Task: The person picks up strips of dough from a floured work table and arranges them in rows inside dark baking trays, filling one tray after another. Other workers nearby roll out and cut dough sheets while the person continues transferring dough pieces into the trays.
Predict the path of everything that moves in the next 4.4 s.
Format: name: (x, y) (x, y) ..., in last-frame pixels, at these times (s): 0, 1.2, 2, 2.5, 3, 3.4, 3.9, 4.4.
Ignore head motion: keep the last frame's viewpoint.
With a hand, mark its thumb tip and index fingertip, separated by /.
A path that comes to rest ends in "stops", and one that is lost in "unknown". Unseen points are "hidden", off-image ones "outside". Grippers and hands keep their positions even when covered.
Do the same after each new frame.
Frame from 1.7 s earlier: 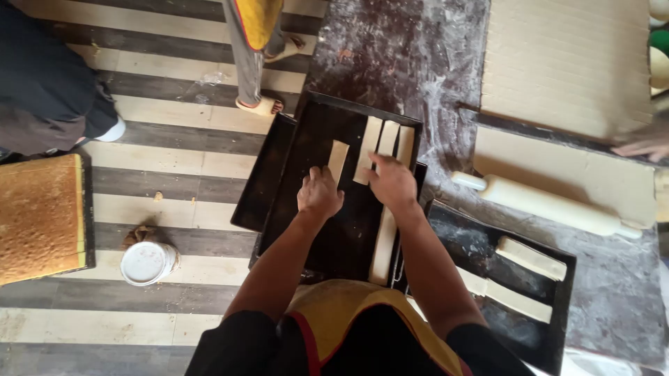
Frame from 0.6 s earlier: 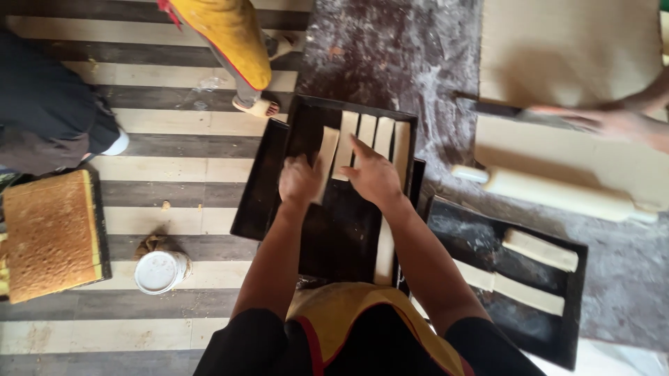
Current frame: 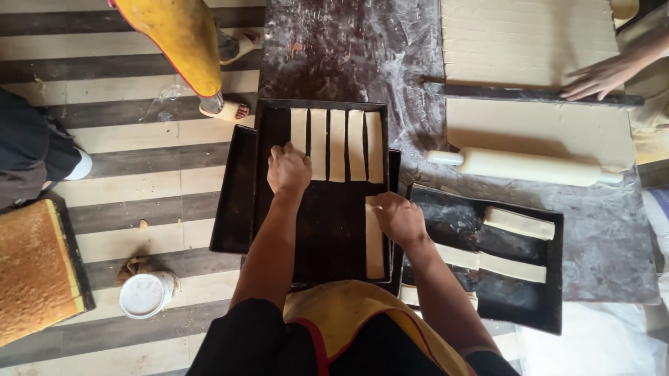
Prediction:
dough strip: hidden hidden (387, 240) (392, 245) (395, 247) (382, 250) (368, 231) (379, 248)
left hand: (307, 160)/(288, 146) (320, 196)/(291, 179) (383, 261)/(369, 233) (379, 262)/(370, 241) (379, 259)/(371, 241) (378, 273)/(372, 255) (373, 248)/(348, 213) (375, 259)/(361, 220)
right hand: (380, 205)/(376, 199) (385, 204)/(386, 201) (384, 201)/(384, 201) (384, 201)/(381, 201) (390, 211)/(384, 210) (373, 216)/(369, 210) (382, 205)/(382, 203) (377, 226)/(377, 223)

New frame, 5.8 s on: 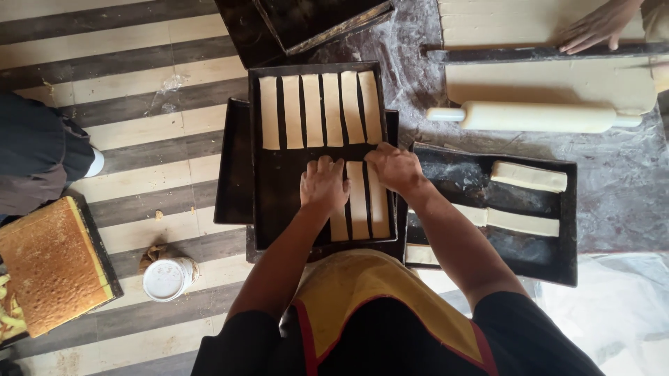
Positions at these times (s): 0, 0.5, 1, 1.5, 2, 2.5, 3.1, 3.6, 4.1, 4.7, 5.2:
dough strip: (338, 205) (340, 182) stops
dough strip: hidden (374, 197) (335, 198) (308, 190) (315, 191) (319, 185) stops
dough strip: hidden hidden hidden (444, 252) (444, 252) (444, 242) (451, 241) (443, 235) (448, 231) stops
left hand: (348, 182)/(340, 159) (367, 191)/(362, 161) (346, 229)/(339, 215) (319, 190)/(286, 170) (323, 191)/(295, 165) (324, 175)/(312, 148) (325, 180)/(296, 149) (309, 172)/(289, 144) (307, 168)/(301, 141) (317, 165)/(298, 144) (318, 164)/(301, 140)
right hand: (369, 161)/(369, 160) (370, 163)/(374, 159) (338, 169)/(333, 154) (450, 194)/(459, 189) (465, 245)/(484, 232) (472, 246)/(487, 248) (484, 246)/(487, 235) (473, 236)/(484, 226) (478, 232)/(491, 231) (474, 228)/(484, 227) (474, 231)/(482, 231)

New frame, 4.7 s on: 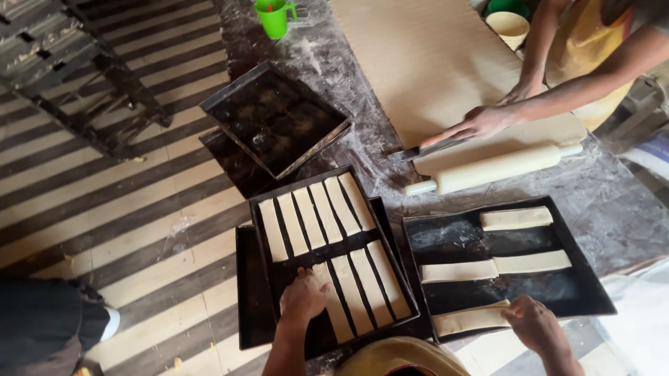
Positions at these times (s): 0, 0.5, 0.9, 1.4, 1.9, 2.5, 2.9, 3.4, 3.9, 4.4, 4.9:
dough strip: (473, 319) (473, 321) (474, 317) (450, 309) (322, 279) (302, 304) (303, 304) (294, 312) stops
dough strip: hidden hidden hidden hidden hidden (473, 335) (473, 335) (468, 332) (469, 332) (340, 315) (278, 316)
left hand: (326, 285)/(307, 270) (327, 284)/(309, 267) (329, 281)/(309, 265) (341, 276)/(334, 260) (331, 304)/(329, 283) (321, 318)/(296, 306) (319, 311)/(288, 292) (324, 351)/(287, 312) (334, 341)/(298, 316) (345, 336)/(343, 307) (306, 355)/(289, 341)
right hand: (504, 311)/(514, 307) (506, 315)/(515, 313) (507, 314)/(516, 312) (464, 301)/(461, 287) (328, 247)/(327, 236) (462, 286)/(461, 269) (504, 337)/(506, 315) (506, 327)/(514, 323) (505, 323)/(507, 315) (358, 290)/(352, 280) (293, 303)/(281, 286)

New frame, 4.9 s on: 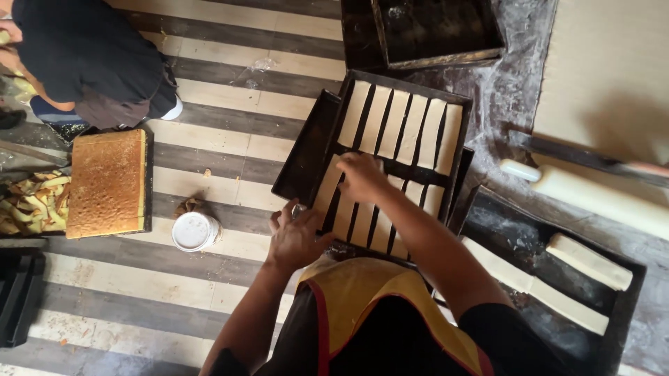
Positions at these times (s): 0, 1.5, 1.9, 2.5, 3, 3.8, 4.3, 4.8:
dark baking tray: (391, 169) (384, 168) (385, 152) outside outside (422, 18) stops
dark baking tray: (305, 148) (305, 148) (305, 148) (305, 148) (394, 174) (411, 184) hidden hidden
left hand: (334, 237)/(323, 216) (310, 182)/(312, 169) (302, 185)/(310, 169) (387, 50)/(385, 24) (391, 35)/(395, 29) unknown
right hand: (341, 187)/(339, 165) (653, 204)/outside outside (451, 212)/(457, 209) (433, 214)/(444, 222) (452, 221)/(453, 221) (501, 274)/(502, 281) (524, 289)/(521, 282)

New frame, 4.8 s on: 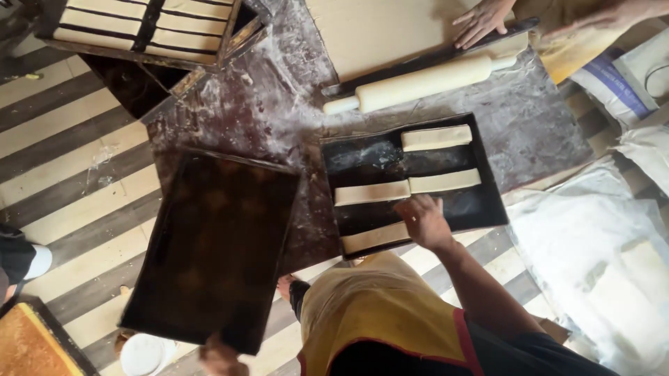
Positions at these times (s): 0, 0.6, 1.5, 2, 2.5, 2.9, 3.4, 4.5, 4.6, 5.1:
dark baking tray: hidden (221, 242) (247, 234) (239, 228) (224, 227) stops
stack of dough strips: (436, 138) (428, 155) (395, 163) (390, 177) (248, 292) (261, 265) (268, 274) (256, 277) stops
right hand: (404, 214)/(399, 211) (438, 153)/(463, 144) (407, 155)/(425, 169) (399, 172)/(421, 143) (275, 255)/(264, 234) (254, 239)/(258, 225) (270, 246)/(273, 234) (269, 251)/(268, 248) (269, 257)/(266, 254) (267, 218)/(265, 196)

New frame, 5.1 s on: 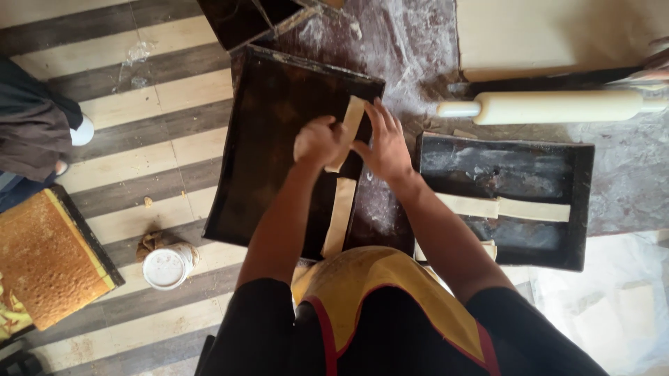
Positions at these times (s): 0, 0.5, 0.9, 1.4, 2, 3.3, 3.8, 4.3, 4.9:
dough strip: (346, 134) (364, 121) (360, 116) stops
dough strip: hidden hidden hidden hidden hidden hidden (292, 121) (301, 93) (298, 100)
left hand: (340, 127)/(331, 121) (364, 138)/(348, 112) (328, 127)/(323, 121) (350, 126)/(335, 108) (353, 136)/(332, 113) (320, 113)/(303, 100) (296, 138)/(281, 125) (294, 113)/(275, 102) (271, 124)/(256, 102)
right hand: (350, 159)/(353, 134) (348, 197)/(348, 184) (343, 181)/(344, 178) (349, 189)/(351, 173) (353, 187)/(349, 178) (319, 188)/(316, 183) (341, 179)/(348, 166) (323, 180)/(325, 174) (344, 182)/(342, 164)

